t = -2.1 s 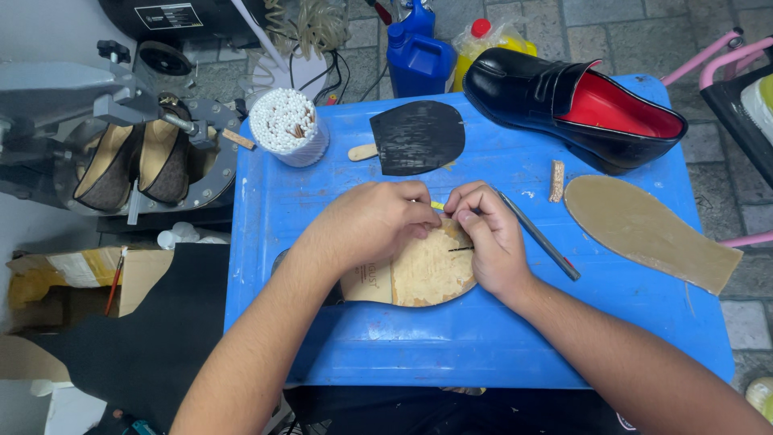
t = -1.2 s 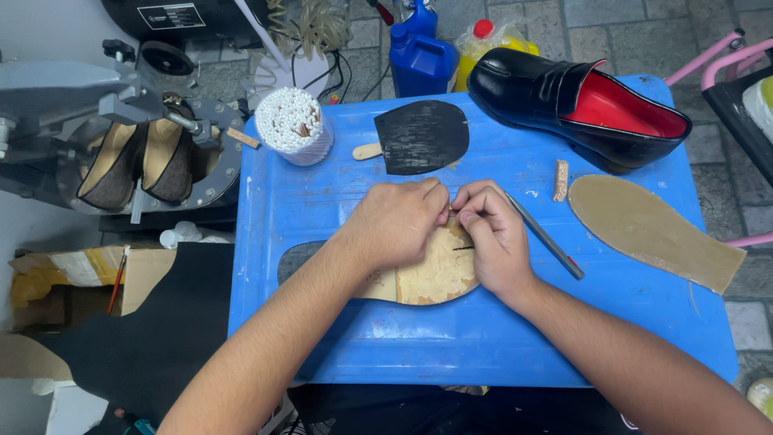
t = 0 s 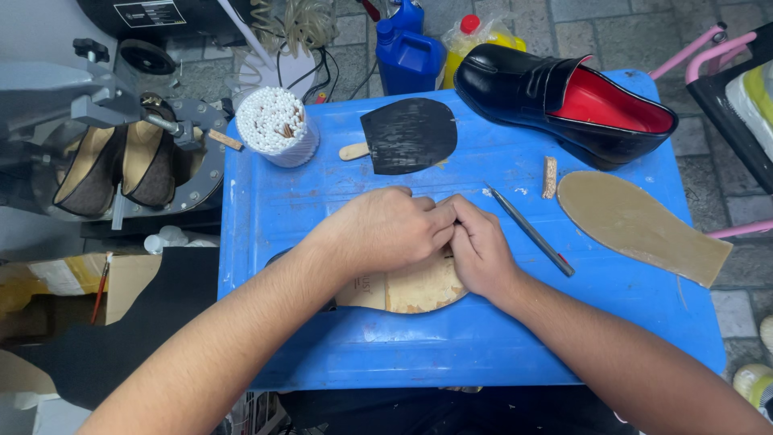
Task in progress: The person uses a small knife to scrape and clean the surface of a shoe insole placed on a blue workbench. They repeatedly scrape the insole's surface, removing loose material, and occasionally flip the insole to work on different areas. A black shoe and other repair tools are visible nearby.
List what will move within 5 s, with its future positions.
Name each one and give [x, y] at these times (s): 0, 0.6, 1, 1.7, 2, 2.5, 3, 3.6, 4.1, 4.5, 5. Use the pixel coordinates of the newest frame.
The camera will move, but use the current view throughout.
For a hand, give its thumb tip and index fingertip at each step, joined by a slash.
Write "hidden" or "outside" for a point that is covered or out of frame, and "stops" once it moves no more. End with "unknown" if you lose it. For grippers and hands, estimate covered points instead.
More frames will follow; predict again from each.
left hand: [427, 237]/[424, 230] [434, 222]/[425, 215] [423, 239]/[432, 233] [436, 224]/[430, 213] [423, 226]/[425, 214] [431, 242]/[429, 217] [422, 234]/[425, 227] [428, 217]/[421, 217] [431, 207]/[421, 207] [419, 228]/[420, 210] [429, 228]/[421, 222]
right hand: [459, 224]/[441, 227] [457, 222]/[441, 222] [455, 221]/[441, 223] [453, 221]/[448, 221] [456, 220]/[441, 222] [454, 223]/[442, 224] [453, 224]/[447, 218] [431, 238]/[436, 222] [430, 222]/[430, 217] [436, 215]/[436, 219] [443, 210]/[442, 218]

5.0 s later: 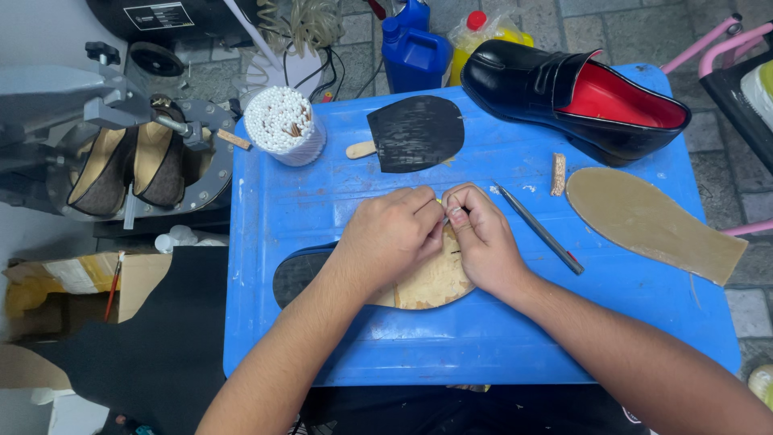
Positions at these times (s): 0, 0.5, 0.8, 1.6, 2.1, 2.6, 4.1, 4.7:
slim gray craft knife: [541, 230] [541, 230] [541, 230] [541, 230] [541, 230] [541, 230] hidden [534, 214]
left hand: [437, 226]/[429, 221] [436, 203]/[428, 197] [424, 235]/[419, 227] [415, 201]/[405, 191] [431, 232]/[432, 221] [442, 223]/[459, 193] [427, 240]/[440, 235] [437, 305]/[443, 218]
right hand: [451, 208]/[450, 216] [460, 200]/[455, 207] [457, 204]/[453, 206] [459, 224]/[452, 213] [466, 217]/[454, 210] [467, 214]/[458, 199] [471, 214]/[480, 214] [513, 218]/[517, 189]

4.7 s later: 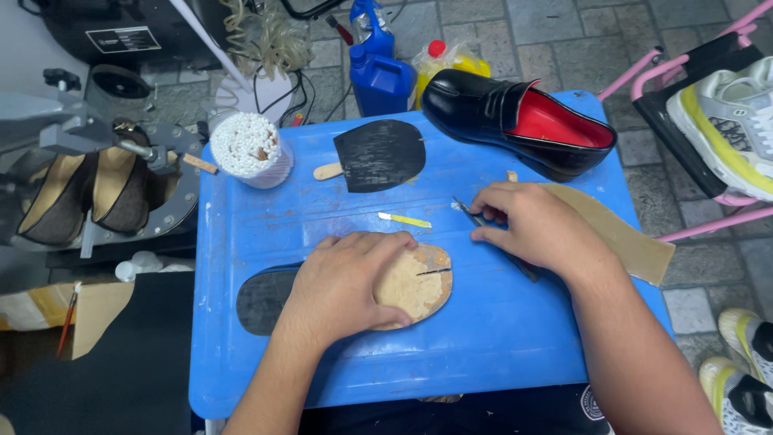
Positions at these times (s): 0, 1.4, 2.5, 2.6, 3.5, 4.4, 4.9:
slim gray craft knife: [493, 236] [435, 242] [443, 239] stops
left hand: [407, 325]/[409, 242] [421, 271]/[383, 227] stops
right hand: [475, 240]/[477, 212] [417, 247]/[410, 233] [425, 244]/[415, 227] [422, 250]/[417, 231] [422, 243]/[416, 228] [419, 248]/[419, 234] [418, 241]/[416, 228]

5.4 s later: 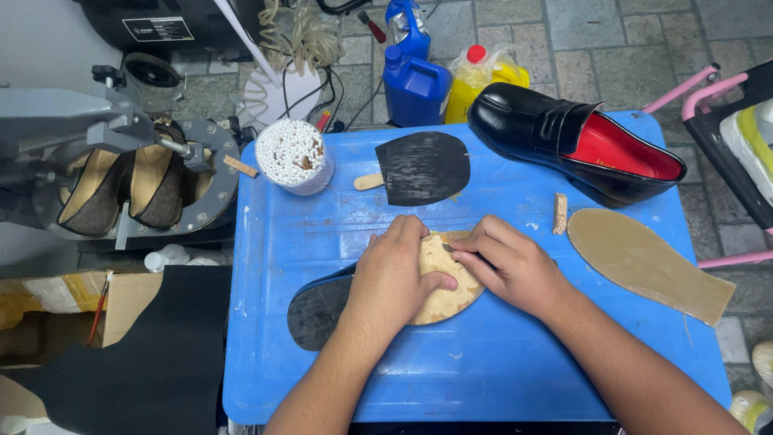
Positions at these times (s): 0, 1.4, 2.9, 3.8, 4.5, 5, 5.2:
slim gray craft knife: [481, 259] [479, 254] [504, 226] [501, 246] stops
left hand: [458, 288]/[423, 240] [457, 285]/[419, 239] [456, 272]/[440, 231] [457, 262]/[456, 258] [451, 255]/[442, 235] [448, 258]/[442, 252] [447, 250]/[441, 246]
right hand: [457, 260]/[457, 246] [455, 253]/[458, 242] [488, 223]/[485, 211] [472, 271]/[474, 216] [469, 267]/[488, 237] [467, 263]/[475, 237] [466, 262]/[472, 235]

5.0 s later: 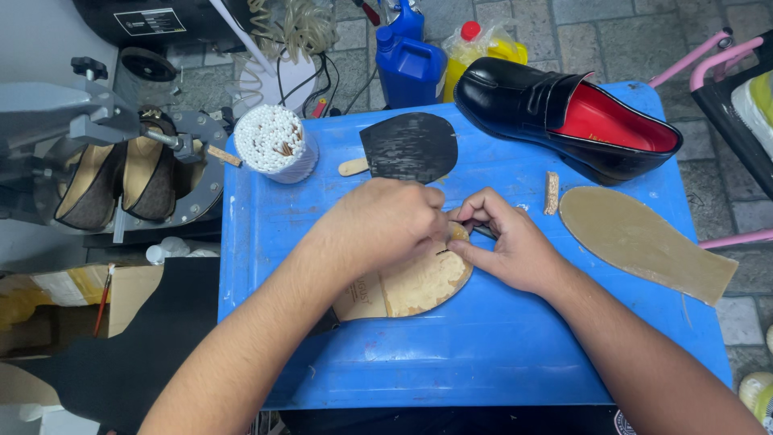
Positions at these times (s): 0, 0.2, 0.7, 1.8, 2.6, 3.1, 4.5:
left hand: [429, 244]/[423, 238] [430, 236]/[425, 232] [436, 237]/[425, 222] [431, 240]/[426, 232] [436, 184]/[430, 183] [410, 253]/[407, 244] [422, 252]/[415, 236]
right hand: [453, 248]/[461, 221] [452, 248]/[458, 220] [451, 252]/[462, 224] [452, 244]/[462, 222] [450, 241]/[447, 210] [448, 248]/[449, 217] [450, 256]/[455, 228]

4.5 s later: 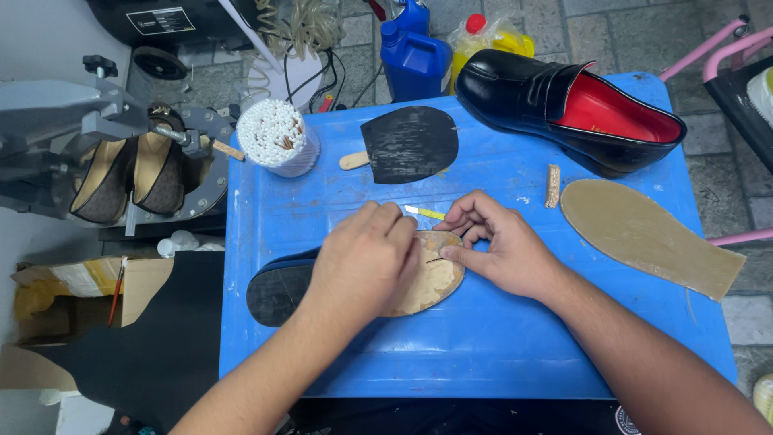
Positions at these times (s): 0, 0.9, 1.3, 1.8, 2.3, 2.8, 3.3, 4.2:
left hand: [413, 247]/[406, 232] [410, 242]/[402, 234] [413, 218]/[401, 208] [429, 250]/[430, 236] [441, 244]/[428, 224] [417, 241]/[418, 225] [410, 250]/[410, 244] [419, 228]/[411, 218]
right hand: [445, 252]/[449, 224] [442, 255]/[445, 228] [440, 254]/[439, 224] [442, 249]/[438, 220] [447, 242]/[446, 219] [444, 240]/[450, 222] stops

